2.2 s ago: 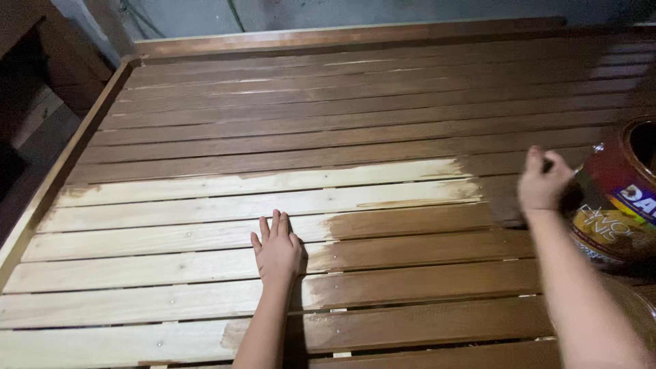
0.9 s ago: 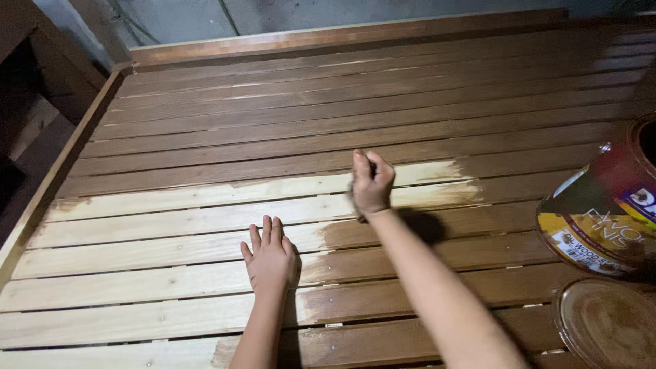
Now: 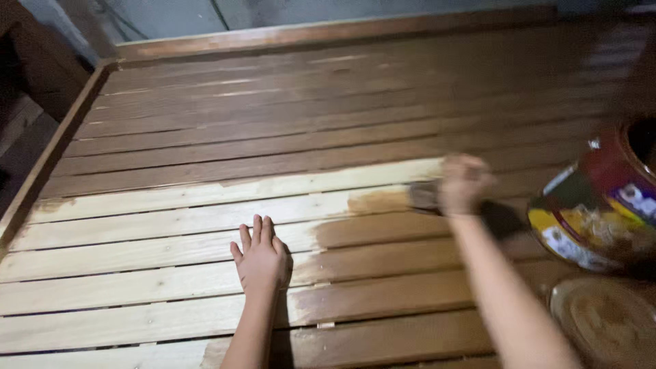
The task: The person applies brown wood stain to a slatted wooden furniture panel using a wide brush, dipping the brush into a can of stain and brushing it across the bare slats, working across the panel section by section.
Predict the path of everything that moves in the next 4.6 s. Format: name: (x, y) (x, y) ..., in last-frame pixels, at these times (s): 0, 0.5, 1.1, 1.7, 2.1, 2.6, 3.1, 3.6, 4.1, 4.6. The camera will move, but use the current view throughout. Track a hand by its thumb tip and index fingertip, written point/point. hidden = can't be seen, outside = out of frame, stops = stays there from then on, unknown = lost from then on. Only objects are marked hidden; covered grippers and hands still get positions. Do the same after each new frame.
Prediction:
wide paintbrush with yellow and black handle: (433, 193) (495, 177) (325, 175) (437, 169) (323, 204) (484, 173) (306, 188) (383, 192) (427, 193) (290, 186)
right hand: (454, 154)/(452, 163) (481, 147)/(487, 151) (318, 162)/(325, 172) (433, 150)/(433, 159) (337, 153)/(342, 162) (495, 130)/(485, 140) (303, 162)/(309, 176) (392, 140)/(393, 152) (423, 136)/(423, 145) (283, 170)/(289, 177)

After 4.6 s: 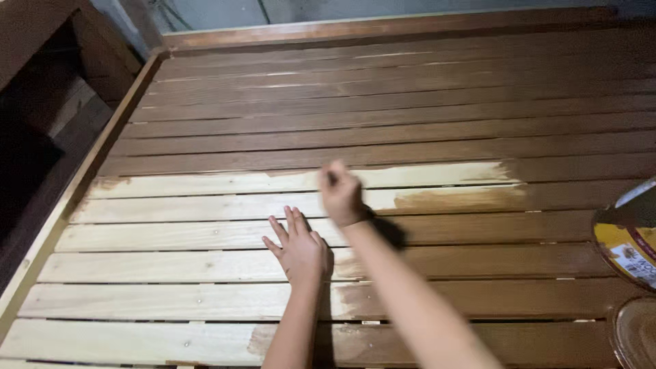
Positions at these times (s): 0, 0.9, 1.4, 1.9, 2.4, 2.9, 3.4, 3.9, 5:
wide paintbrush with yellow and black handle: (332, 182) (559, 194) (540, 193) (397, 205) (533, 202) (476, 208) (372, 214) (531, 192) (517, 178)
right hand: (326, 165)/(332, 173) (594, 135)/(601, 141) (563, 197)/(575, 191) (401, 236)/(406, 231) (519, 229)/(528, 231) (488, 240)/(495, 249) (386, 238)/(395, 237) (541, 214)/(554, 209) (520, 194)/(524, 199)

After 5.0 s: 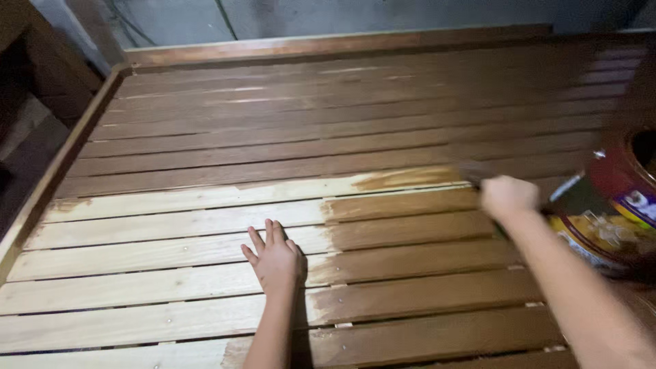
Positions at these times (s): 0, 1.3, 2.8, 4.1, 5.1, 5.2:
wide paintbrush with yellow and black handle: (474, 178) (436, 187) (326, 197) (335, 199) (338, 200) (422, 182)
right hand: (477, 193)/(481, 197) (457, 208)/(458, 207) (344, 218)/(345, 217) (351, 222)/(352, 222) (363, 222)/(365, 220) (434, 211)/(437, 212)

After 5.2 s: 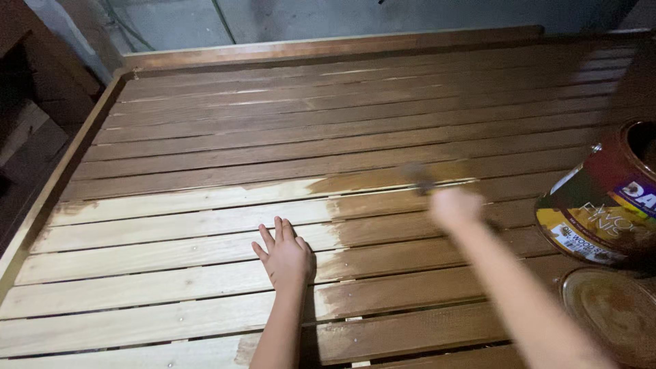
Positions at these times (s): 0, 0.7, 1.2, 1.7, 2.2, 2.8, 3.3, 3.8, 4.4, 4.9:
wide paintbrush with yellow and black handle: (423, 181) (366, 212) outside (598, 151) (600, 147) (580, 150) outside outside outside (439, 178)
left hand: (296, 240)/(282, 220) (291, 237)/(277, 217) (334, 233)/(323, 211) (343, 236)/(336, 214) (345, 235)/(338, 216) (336, 234)/(331, 217) (328, 230)/(324, 212) (358, 226)/(356, 207) (343, 229)/(339, 210) (288, 249)/(280, 232)
right hand: (436, 209)/(438, 210) (381, 217)/(390, 210) outside (615, 149)/(622, 142) (612, 142)/(629, 136) (586, 165)/(588, 152) outside outside outside (458, 196)/(462, 189)

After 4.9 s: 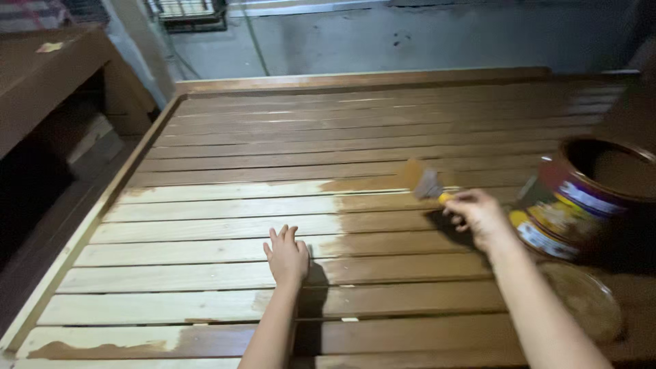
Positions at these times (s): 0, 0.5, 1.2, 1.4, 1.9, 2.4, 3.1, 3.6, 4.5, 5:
wide paintbrush with yellow and black handle: (432, 188) (325, 208) (450, 188) (449, 186) (456, 189) (347, 187) (427, 189) (451, 186) (462, 159) (341, 180)
left hand: (299, 242)/(294, 228) (278, 251)/(270, 235) (296, 250)/(286, 235) (308, 246)/(299, 231) (310, 244)/(300, 228) (305, 245)/(296, 230) stops
right hand: (448, 203)/(452, 198) (345, 222)/(335, 210) (448, 206)/(455, 188) (457, 194)/(468, 187) (460, 172)/(479, 167) (357, 184)/(363, 181) (426, 187)/(442, 183) (454, 171)/(464, 173) (460, 153)/(475, 147) (344, 175)/(354, 173)

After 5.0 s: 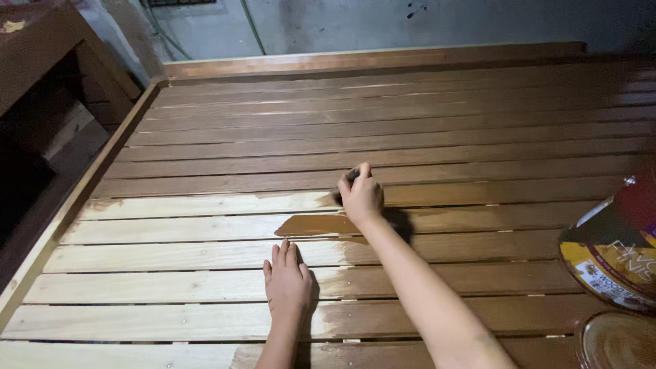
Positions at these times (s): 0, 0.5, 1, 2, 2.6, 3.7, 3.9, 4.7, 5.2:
wide paintbrush with yellow and black handle: (345, 184) (511, 182) (365, 217) (490, 212) (349, 212) (467, 175) (499, 192) (538, 226) (346, 247)
left hand: (301, 264)/(291, 244) (302, 264)/(292, 244) (290, 261)/(277, 244) (290, 267)/(280, 251) (288, 268)/(277, 251) (287, 270)/(277, 253) (287, 270)/(277, 253) (288, 265)/(279, 250) (282, 263)/(276, 249)
right hand: (349, 179)/(361, 176) (503, 175)/(523, 169) (369, 214)/(383, 215) (477, 218)/(493, 215) (343, 208)/(356, 209) (462, 182)/(466, 175) (496, 195)/(496, 193) (537, 204)/(542, 206) (346, 247)/(350, 247)

